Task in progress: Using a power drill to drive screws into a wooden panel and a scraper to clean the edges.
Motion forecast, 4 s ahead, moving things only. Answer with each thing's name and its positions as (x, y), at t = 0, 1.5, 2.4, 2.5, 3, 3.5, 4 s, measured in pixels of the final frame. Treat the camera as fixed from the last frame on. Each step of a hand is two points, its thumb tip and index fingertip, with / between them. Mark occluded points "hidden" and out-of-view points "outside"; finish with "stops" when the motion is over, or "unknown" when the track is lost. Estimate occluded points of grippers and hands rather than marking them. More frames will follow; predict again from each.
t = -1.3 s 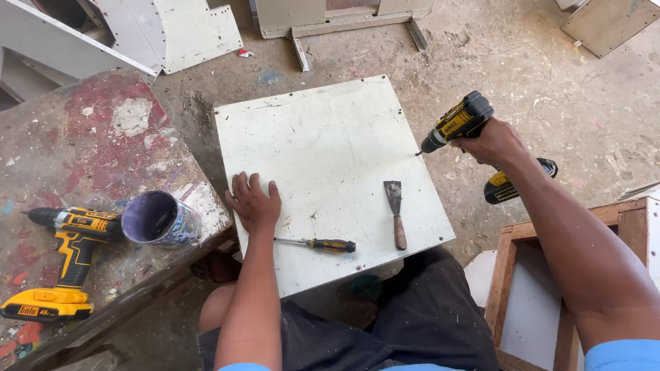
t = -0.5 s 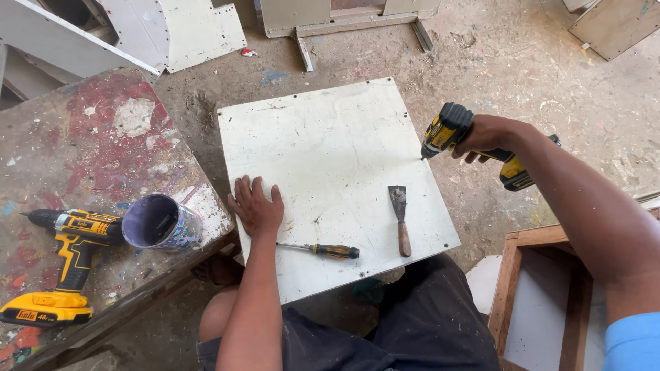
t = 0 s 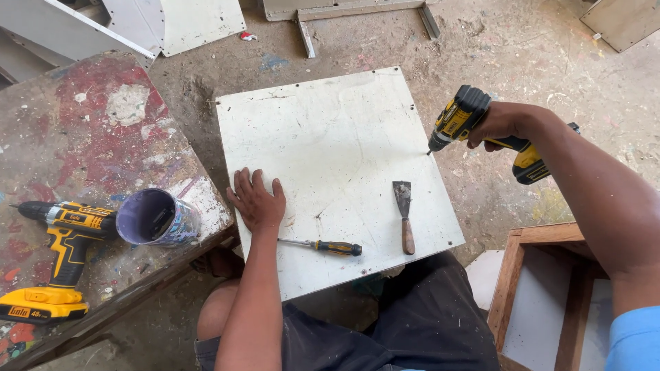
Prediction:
yellow and black DeWalt cordless drill: (483, 129) (492, 129) (499, 127) (499, 128) (518, 146) (516, 161) (342, 171)
small dark screw: (428, 154) (429, 154) (430, 154) (430, 154) (430, 154) (352, 147) (271, 140)
left hand: (276, 182)/(260, 175) (277, 181)/(261, 175) (277, 182)/(262, 175) (276, 182)/(261, 175) (419, 166)/(415, 150) (429, 140)/(422, 142) (265, 139)/(264, 143)
right hand: (472, 147)/(469, 139) (478, 149)/(475, 138) (481, 147)/(480, 134) (481, 147)/(479, 133) (505, 158)/(506, 144) (491, 158)/(498, 149) (343, 185)/(332, 146)

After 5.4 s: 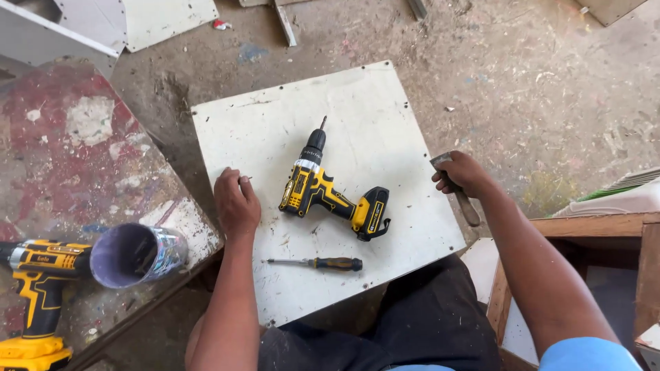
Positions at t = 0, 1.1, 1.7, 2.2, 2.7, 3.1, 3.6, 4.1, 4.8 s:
wooden-handled metal scraper: (457, 189) (443, 171) (451, 172) (447, 176) (444, 178) (448, 187) (441, 181) (459, 172) (448, 168)
right hand: (439, 165)/(440, 165) (429, 158)/(427, 167) (431, 157)/(432, 170) (443, 152)/(433, 151) (434, 157)/(437, 157) (437, 159)/(436, 164) (433, 156)/(427, 168) (431, 154)/(433, 161) (429, 155)/(429, 161)

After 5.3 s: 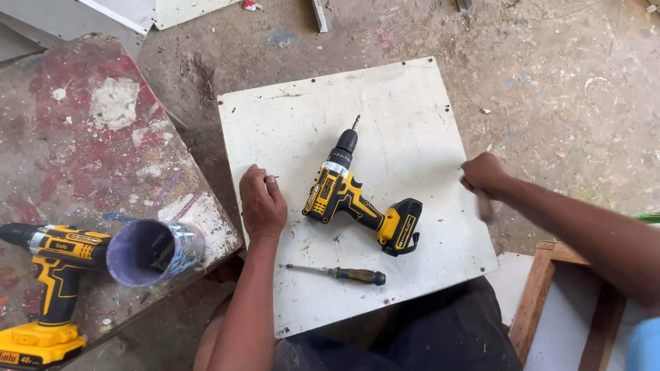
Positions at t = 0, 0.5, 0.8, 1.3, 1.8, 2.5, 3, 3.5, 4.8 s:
yellow and black DeWalt cordless drill: (351, 199) (351, 199) (351, 199) (351, 199) (346, 198) (519, 262) (525, 307) (520, 306) (541, 232)
wooden-handled metal scraper: (480, 194) (485, 204) (474, 199) (413, 179) (401, 177) stops
small dark screw: (274, 176) (270, 177) (271, 178) (265, 175) hidden hidden (445, 203) hidden (481, 183)
left hand: (271, 177)/(267, 175) (264, 177)/(262, 173) (265, 177)/(262, 175) (262, 175)/(262, 171) (281, 162)/(283, 149) (386, 190)/(382, 184) (439, 199)/(439, 203) (447, 200)/(445, 210) (456, 232)/(457, 220)
right hand: (462, 170)/(467, 172) (474, 171)/(471, 175) (466, 170)/(461, 178) (398, 150)/(401, 137) (344, 234)/(346, 179) (496, 296)/(508, 268) (519, 335)/(517, 304) (515, 334)/(512, 303) (525, 235)/(527, 231)

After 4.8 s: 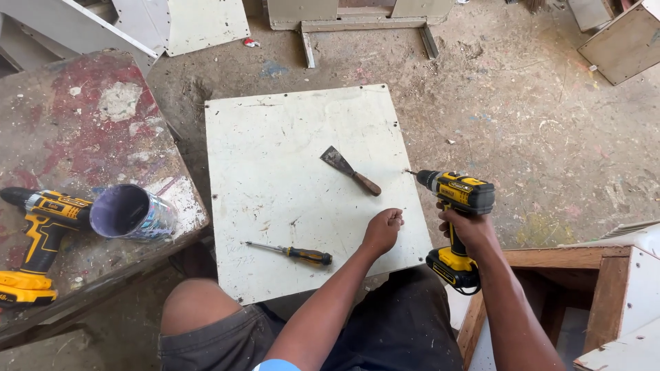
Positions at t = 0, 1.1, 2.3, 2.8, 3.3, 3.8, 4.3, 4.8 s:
yellow and black DeWalt cordless drill: (457, 214) (468, 160) (467, 159) (470, 156) (464, 160) (459, 159) (490, 193) (492, 284)
small dark screw: (407, 171) (406, 169) (407, 170) (408, 169) (408, 169) (408, 169) (416, 187) (416, 187)
left hand: (397, 221)/(400, 212) (260, 193)/(241, 179) (261, 191)/(241, 177) (260, 191)/(244, 177) (261, 191)/(244, 176) (261, 188)/(246, 177) (267, 182)/(256, 172) (422, 208)/(414, 179)
right hand: (440, 213)/(444, 212) (456, 176)/(452, 165) (453, 173)/(448, 168) (459, 170)/(450, 169) (455, 174)/(446, 171) (442, 173)/(441, 164) (475, 194)/(485, 186) (480, 275)/(483, 277)

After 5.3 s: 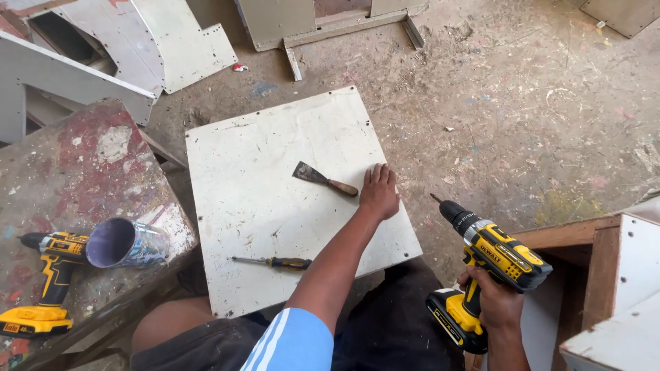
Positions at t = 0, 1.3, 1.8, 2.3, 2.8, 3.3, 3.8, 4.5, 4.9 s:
yellow and black DeWalt cordless drill: (487, 273) (414, 241) (419, 220) (440, 243) (451, 190) (416, 122) (409, 118) (409, 107) (410, 107)
left hand: (399, 193)/(392, 171) (227, 260)/(210, 249) (233, 270)/(209, 275) (240, 297)/(219, 303) (230, 250)/(217, 244) (251, 249)/(233, 244) stops
right hand: (470, 265)/(474, 258) (399, 240)/(402, 232) (413, 215)/(417, 211) (433, 239)/(431, 233) (428, 189)/(437, 184) (392, 130)/(407, 110) (388, 128)/(403, 111) (388, 121)/(400, 108) (399, 127)/(397, 119)

